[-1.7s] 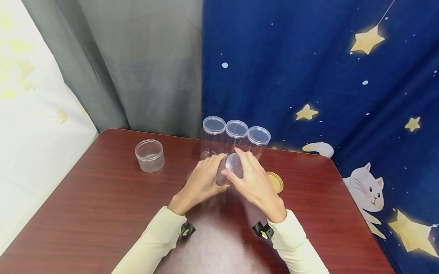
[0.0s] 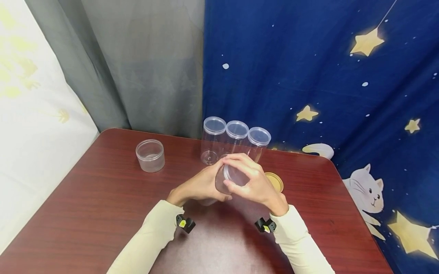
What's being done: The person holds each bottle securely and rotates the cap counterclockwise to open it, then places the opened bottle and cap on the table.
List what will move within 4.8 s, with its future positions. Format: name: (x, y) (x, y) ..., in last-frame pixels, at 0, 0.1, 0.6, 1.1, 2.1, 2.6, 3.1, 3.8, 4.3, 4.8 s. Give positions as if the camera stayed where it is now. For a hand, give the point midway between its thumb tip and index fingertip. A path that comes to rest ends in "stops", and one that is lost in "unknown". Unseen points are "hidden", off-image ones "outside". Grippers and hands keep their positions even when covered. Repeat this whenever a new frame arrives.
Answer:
tall clear plastic jar: (221, 184) (221, 183) (222, 174) (224, 179) (222, 181) (221, 175) (222, 176) (221, 179) (220, 182) (220, 183)
clear plastic lid: (237, 174) (237, 173) (236, 165) (238, 167) (236, 171) (235, 165) (235, 166) (236, 169) (235, 173) (235, 174)
left hand: (229, 179) (229, 178) (225, 171) (227, 174) (228, 178) (224, 171) (226, 173) (226, 176) (226, 178) (227, 180)
right hand: (219, 172) (220, 169) (226, 160) (225, 160) (221, 168) (227, 163) (226, 165) (225, 170) (224, 173) (224, 175)

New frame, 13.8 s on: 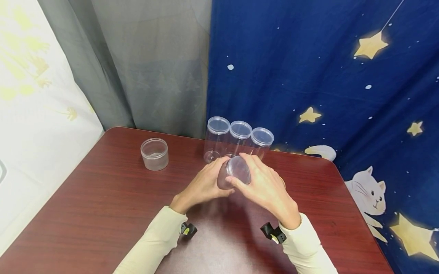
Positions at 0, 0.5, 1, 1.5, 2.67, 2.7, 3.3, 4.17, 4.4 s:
tall clear plastic jar: (224, 179) (224, 179) (221, 174) (216, 169) (199, 154) (199, 155) (191, 150) (185, 150) (183, 149)
clear plastic lid: (239, 170) (240, 171) (246, 167) (250, 172) (256, 184) (256, 184) (250, 196) (250, 201) (251, 202)
left hand: (228, 175) (227, 175) (223, 170) (216, 167) (198, 150) (197, 150) (188, 144) (182, 144) (180, 144)
right hand: (230, 167) (230, 166) (234, 163) (241, 169) (248, 185) (248, 186) (244, 197) (246, 200) (247, 203)

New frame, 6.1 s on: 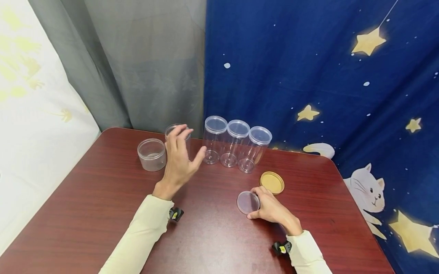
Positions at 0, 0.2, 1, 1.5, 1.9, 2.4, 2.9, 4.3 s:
tall clear plastic jar: (213, 142) (213, 142) (213, 142) (213, 142) (213, 141) (214, 141) (212, 142) (216, 160)
clear plastic lid: (216, 124) (216, 124) (216, 124) (216, 124) (216, 124) (216, 124) (214, 126) (223, 148)
left hand: (193, 138) (204, 143) (207, 146) (206, 142) (207, 140) (209, 138) (207, 139) (212, 159)

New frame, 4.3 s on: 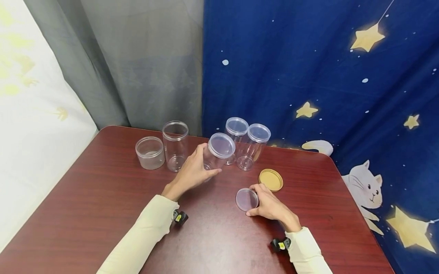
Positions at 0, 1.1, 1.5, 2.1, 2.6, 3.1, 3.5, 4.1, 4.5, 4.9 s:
tall clear plastic jar: (215, 158) (220, 167) (221, 170) stops
clear plastic lid: (222, 145) (229, 156) (233, 160) stops
left hand: (210, 158) (215, 168) (218, 171) (218, 172) (221, 171) (220, 173) (220, 173) (221, 173) stops
right hand: (245, 203) (239, 177) (234, 164) (228, 164) stops

